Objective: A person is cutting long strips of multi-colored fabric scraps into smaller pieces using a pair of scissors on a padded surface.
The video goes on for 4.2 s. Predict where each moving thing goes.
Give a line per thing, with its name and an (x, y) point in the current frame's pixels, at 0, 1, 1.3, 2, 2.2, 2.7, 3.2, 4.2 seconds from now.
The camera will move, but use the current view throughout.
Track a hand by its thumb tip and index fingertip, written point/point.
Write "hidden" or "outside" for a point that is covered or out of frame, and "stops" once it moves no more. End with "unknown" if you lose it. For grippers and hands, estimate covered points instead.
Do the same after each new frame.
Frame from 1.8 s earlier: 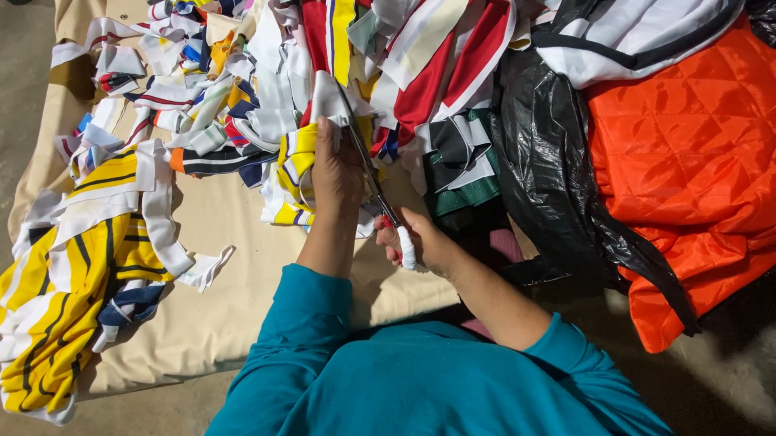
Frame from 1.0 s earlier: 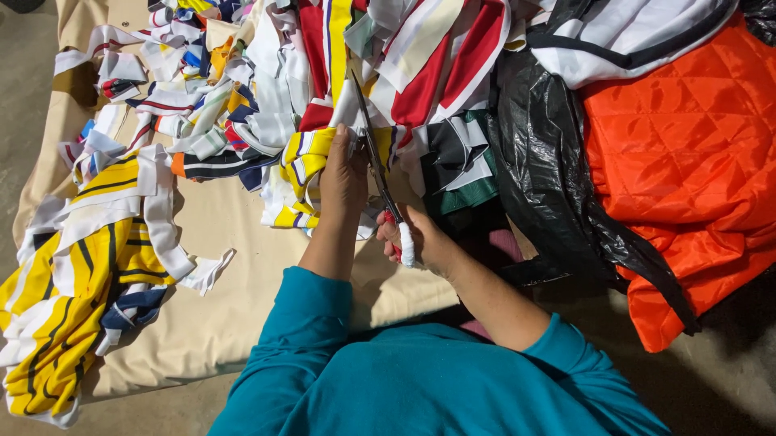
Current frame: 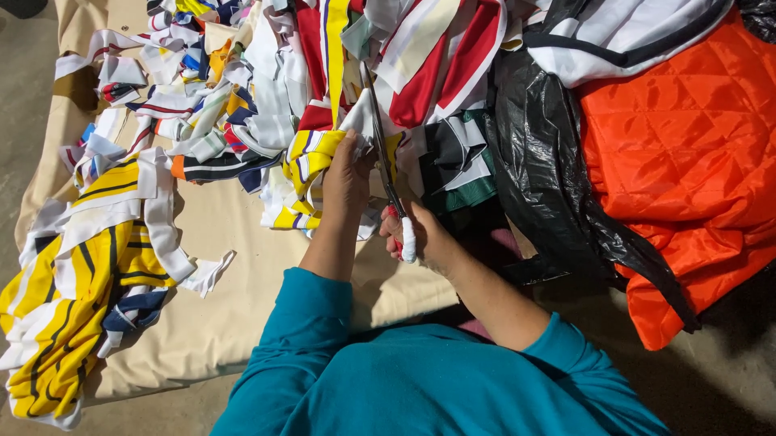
scissors with red and white wrapped handles: (388, 184) (400, 182) (395, 196) (362, 233) stops
yellow and white fabric strip with purple stripes: (321, 155) (320, 154) (292, 149) (276, 137) (291, 139) (296, 151) (324, 169) (325, 164)
left hand: (353, 127)/(346, 128) (358, 130)/(347, 125) (305, 122)/(320, 111) (319, 127)/(320, 111) (332, 131)/(330, 125) (321, 136)/(319, 144) (363, 172)/(360, 150) (310, 198)/(313, 192)
right hand: (381, 212)/(384, 221) (390, 202)/(391, 217) (382, 222)/(393, 221) (383, 190)/(384, 173) (367, 169)/(371, 156) (424, 23)/(422, 37) (355, 143)/(359, 146) (336, 219)/(336, 198)

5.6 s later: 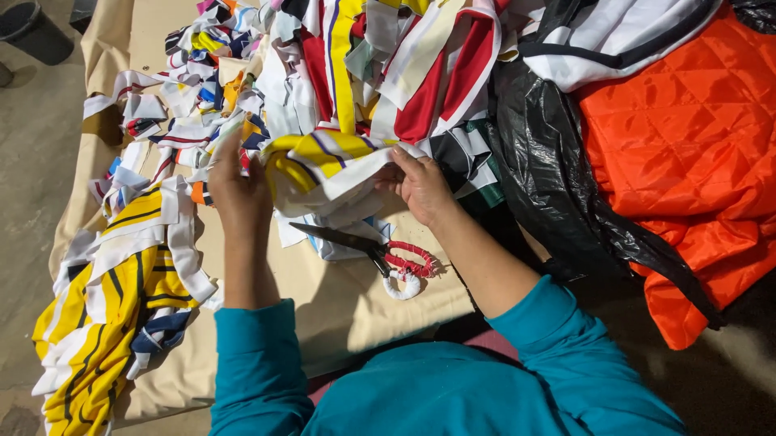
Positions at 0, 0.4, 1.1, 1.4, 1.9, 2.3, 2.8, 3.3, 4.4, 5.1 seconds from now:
scissors with red and white wrapped handles: (372, 248) (372, 248) (372, 248) (375, 250) (373, 246) (407, 253) (452, 224) (429, 235) (404, 217) (397, 214)
yellow and white fabric strip with purple stripes: (327, 166) (333, 172) (339, 159) (332, 151) (333, 139) (331, 139) (328, 135) (343, 139) (331, 154) (328, 154)
left hand: (251, 156)/(242, 126) (347, 176)/(393, 182) (327, 145)/(340, 151) (310, 148)/(332, 143) (309, 143)/(325, 132) (311, 144)/(319, 133) (311, 147)/(318, 133) (326, 142)/(337, 133) (356, 160)/(352, 146) (348, 147)/(347, 143)
right hand: (393, 145)/(389, 158) (370, 174)/(367, 176) (377, 172)/(372, 169) (402, 275)/(408, 266) (400, 271)/(399, 256) (452, 279)/(457, 272) (474, 278)/(469, 266) (443, 296)/(446, 283) (409, 260)/(416, 256) (404, 263)/(412, 257)

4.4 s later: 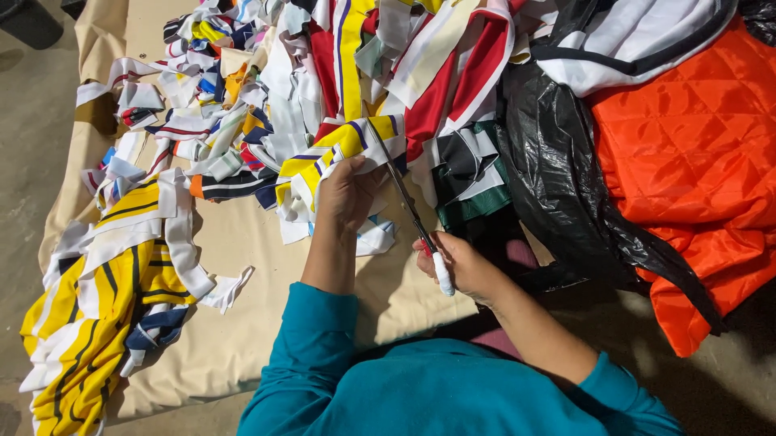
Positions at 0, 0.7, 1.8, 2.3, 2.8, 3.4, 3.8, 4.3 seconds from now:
left hand: (366, 155)/(360, 141) (358, 142)/(355, 137) (354, 136)/(351, 138) (360, 138)/(356, 137) (358, 140)/(359, 139) (367, 137)/(365, 137) (368, 140)/(365, 141) (373, 142)/(368, 138)

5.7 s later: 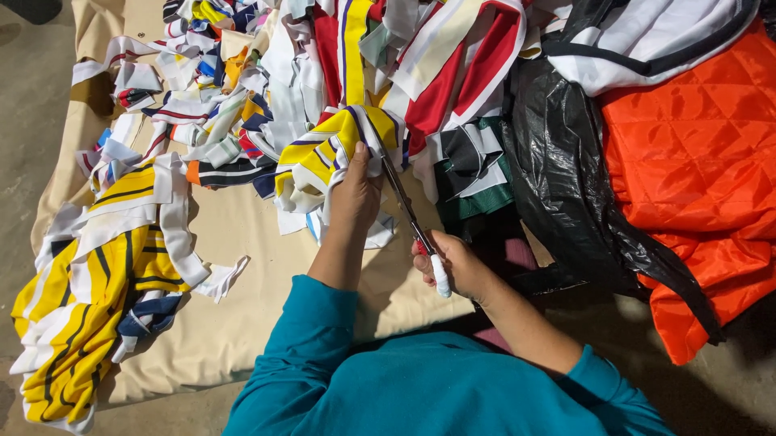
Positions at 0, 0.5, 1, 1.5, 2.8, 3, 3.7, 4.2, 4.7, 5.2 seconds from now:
scissors with red and white wrapped handles: (411, 214) (410, 213) (410, 212) (409, 209) (399, 184) stops
yellow and white fabric strip with purple stripes: (335, 140) (334, 141) (336, 142) (337, 141) (330, 122) stops
left hand: (357, 140)/(356, 133) (358, 139)/(356, 133) (365, 136)/(356, 135) (369, 138)/(360, 135) (356, 123)/(348, 125) (339, 122)/(340, 125) (341, 111)/(337, 125) (338, 113)/(341, 124) (345, 117)/(344, 130) (352, 118)/(350, 125)
right hand: (410, 259)/(415, 256) (409, 258)/(416, 257) (408, 258)/(414, 255) (404, 251)/(414, 250) (398, 227)/(409, 225) (397, 228)/(409, 225) (394, 227)/(405, 226) stops

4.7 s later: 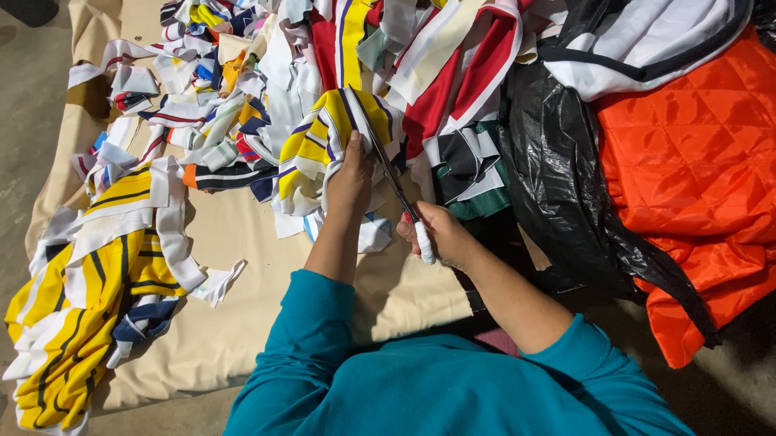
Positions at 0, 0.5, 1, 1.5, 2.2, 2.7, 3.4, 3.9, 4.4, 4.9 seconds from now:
scissors with red and white wrapped handles: (398, 188) (396, 187) (383, 197) (390, 194) (378, 203) (386, 198) (386, 201) (381, 203) (385, 200) (379, 208)
left hand: (343, 121)/(343, 134) (351, 122)/(348, 129) (323, 114)/(334, 113) (341, 118)/(351, 112) (317, 129)/(326, 120) (330, 133)/(352, 122) (311, 124)/(329, 114) (321, 127)/(344, 117) (331, 130)/(344, 119) (287, 117)/(322, 121)
right hand: (392, 224)/(403, 227) (392, 228)/(401, 226) (386, 239)/(395, 242) (388, 230)/(399, 233) (384, 249)/(392, 245) (383, 237)/(394, 239) (386, 246)/(399, 244) (386, 239)/(388, 246) (385, 237)/(396, 241) (384, 250)/(397, 249)

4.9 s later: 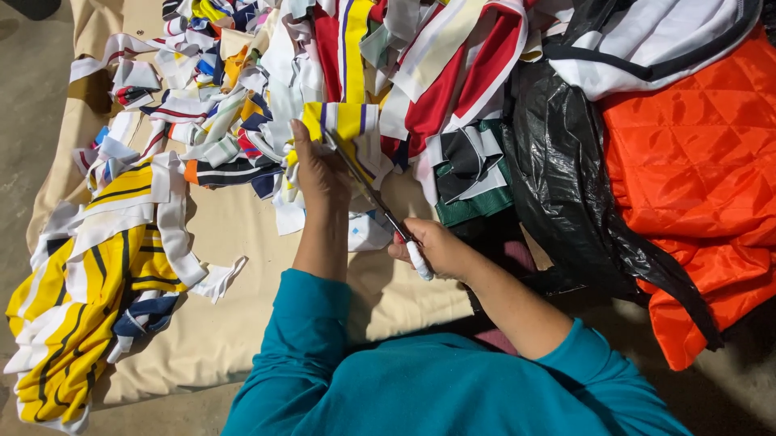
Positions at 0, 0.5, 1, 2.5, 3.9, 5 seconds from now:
left hand: (290, 113)/(325, 118) (329, 131)/(347, 117) (334, 134)/(346, 122) (334, 118)/(341, 117) (336, 114)/(334, 124) (340, 120)/(341, 119)

